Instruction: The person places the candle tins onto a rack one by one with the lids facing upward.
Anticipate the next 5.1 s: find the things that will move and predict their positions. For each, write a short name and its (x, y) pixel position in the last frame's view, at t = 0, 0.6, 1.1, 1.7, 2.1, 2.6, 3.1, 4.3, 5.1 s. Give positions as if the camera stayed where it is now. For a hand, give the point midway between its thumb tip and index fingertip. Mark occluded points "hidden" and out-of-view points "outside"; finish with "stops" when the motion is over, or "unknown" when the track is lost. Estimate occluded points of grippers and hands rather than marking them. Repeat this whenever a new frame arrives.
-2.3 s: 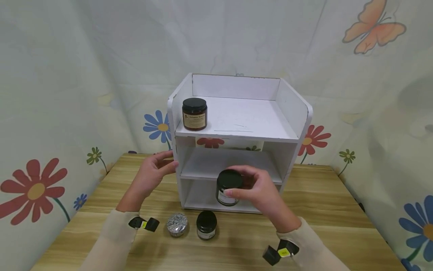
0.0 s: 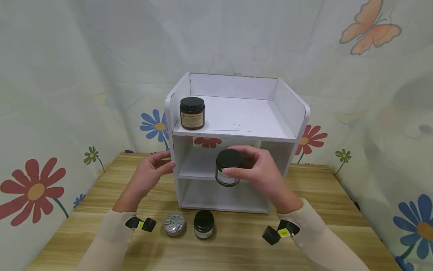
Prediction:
dark green candle jar with black lid: (229, 168) (228, 166) (228, 165) (230, 161) (231, 158) (229, 153) (229, 147) (228, 134) (227, 126)
right hand: (221, 161) (220, 159) (221, 158) (222, 154) (222, 151) (221, 145) (220, 139) (221, 123) (220, 115)

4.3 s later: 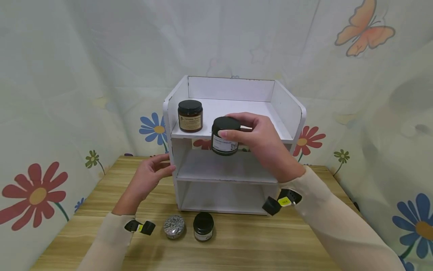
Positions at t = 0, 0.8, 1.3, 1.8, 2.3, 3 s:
dark green candle jar with black lid: (225, 135) (224, 128) (224, 123) (222, 119) (221, 117) (220, 116)
right hand: (218, 125) (217, 117) (217, 112) (216, 109) (213, 108) (212, 106)

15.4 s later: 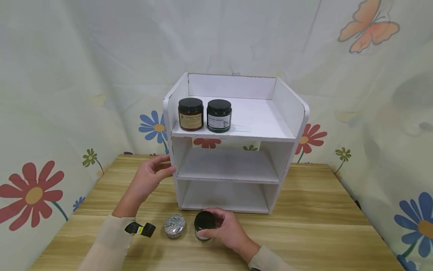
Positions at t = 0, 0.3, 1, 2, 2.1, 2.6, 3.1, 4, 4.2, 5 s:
olive green candle jar with black lid: (204, 226) (205, 226) (205, 227) (206, 225) (206, 225) (207, 224) (208, 224) (209, 221) (210, 220) (211, 216)
right hand: (197, 220) (198, 220) (198, 220) (199, 219) (199, 218) (200, 217) (201, 217) (201, 214) (202, 213) (204, 209)

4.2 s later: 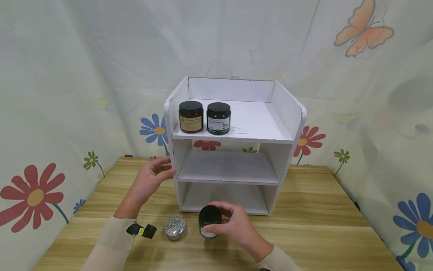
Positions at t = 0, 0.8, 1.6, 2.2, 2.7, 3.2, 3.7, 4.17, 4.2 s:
olive green candle jar with black lid: (210, 221) (211, 217) (215, 209) (216, 204) (219, 198) (220, 194) (220, 190) (221, 186) (221, 185)
right hand: (202, 214) (204, 210) (208, 202) (209, 196) (212, 189) (213, 185) (213, 181) (214, 177) (214, 177)

